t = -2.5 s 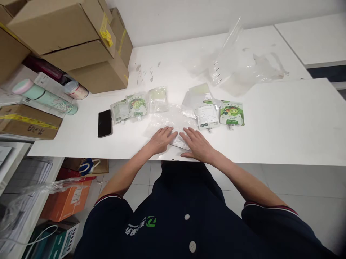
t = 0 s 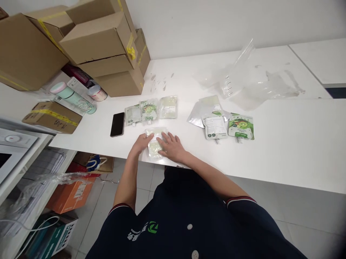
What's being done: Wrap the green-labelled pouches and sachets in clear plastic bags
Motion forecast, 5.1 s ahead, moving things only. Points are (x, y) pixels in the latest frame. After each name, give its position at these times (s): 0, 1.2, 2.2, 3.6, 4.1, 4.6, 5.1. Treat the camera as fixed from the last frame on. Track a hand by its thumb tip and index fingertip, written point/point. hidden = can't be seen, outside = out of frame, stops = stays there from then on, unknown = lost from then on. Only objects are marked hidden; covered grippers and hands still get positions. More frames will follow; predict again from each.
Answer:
pale green sachet: (156, 144) (147, 135) stops
clear plastic bag: (156, 142) (146, 134) stops
green and white spout pouch: (215, 127) (215, 127) (215, 127) (227, 117) (183, 144) stops
clear plastic bag: hidden (238, 86) (187, 122) (183, 127) (181, 126) (182, 127) (181, 130)
left hand: (156, 134)/(155, 137) (184, 138)/(186, 136) (186, 126)/(187, 126) (174, 156)/(178, 152) (172, 156)/(178, 156) (171, 153)/(174, 154) (168, 137)/(169, 139)
right hand: (159, 151)/(157, 138) (249, 99)/(253, 97) (188, 135)/(190, 125) (230, 130)/(230, 120) (197, 148)/(185, 146) (195, 162)/(187, 145) (192, 142)/(195, 146)

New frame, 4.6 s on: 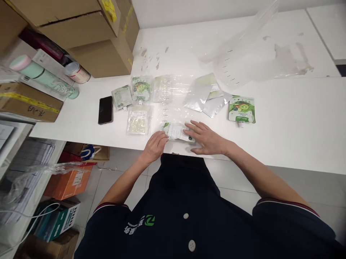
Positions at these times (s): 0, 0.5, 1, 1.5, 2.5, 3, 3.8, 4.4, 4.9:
green and white spout pouch: (178, 132) (178, 131) (181, 125) (181, 134) (182, 127) (185, 128) (175, 132) (162, 120) (157, 117)
clear plastic bag: (177, 112) (176, 115) (177, 114) (179, 123) (180, 125) (183, 126) (175, 132) (162, 120) (157, 117)
left hand: (166, 140)/(169, 141) (162, 123)/(163, 125) (166, 139)/(176, 126) (161, 133)/(176, 128) (179, 133)/(183, 127) (161, 128)/(171, 114) (172, 119)/(173, 112) (158, 118)/(156, 107) (167, 121)/(168, 112)
right hand: (191, 148)/(182, 131) (188, 128)/(191, 132) (187, 116)/(189, 121) (188, 154)/(181, 132) (180, 122)/(187, 116) (180, 120)/(183, 117) (180, 118)/(178, 114) (167, 107)/(166, 106) (226, 82)/(232, 77)

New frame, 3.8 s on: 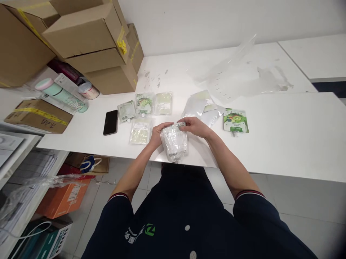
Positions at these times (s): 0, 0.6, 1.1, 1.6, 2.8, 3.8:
green and white spout pouch: (175, 142) (163, 130) (158, 128) stops
clear plastic bag: (175, 142) (163, 130) (158, 128) stops
clear plastic bag: (228, 72) (228, 72) (228, 72) (234, 75) (191, 132) (193, 133)
silver foil sachet: (193, 109) (193, 109) (193, 109) (193, 109) (193, 109) (210, 104)
left hand: (171, 130)/(173, 124) (160, 129)/(158, 119) (168, 131)/(168, 124) (172, 130)/(171, 122) (171, 158)/(180, 150) (174, 155)/(183, 153)
right hand: (179, 129)/(177, 125) (167, 119)/(166, 118) (219, 98)/(224, 94) (236, 90)/(231, 94) (202, 103)/(200, 103) (218, 102)/(215, 103)

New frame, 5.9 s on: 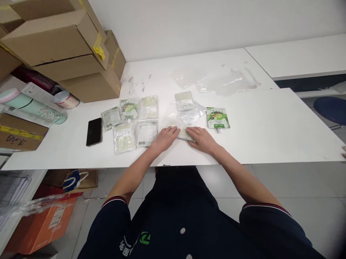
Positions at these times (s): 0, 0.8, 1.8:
clear plastic bag: (182, 124) (179, 134) (186, 143)
silver foil sachet: (184, 133) (183, 134) (188, 145)
left hand: (169, 136)/(180, 132) (177, 140)/(178, 133) (163, 144)/(174, 133)
right hand: (190, 143)/(185, 132) (190, 131)/(196, 133) (181, 140)/(181, 137)

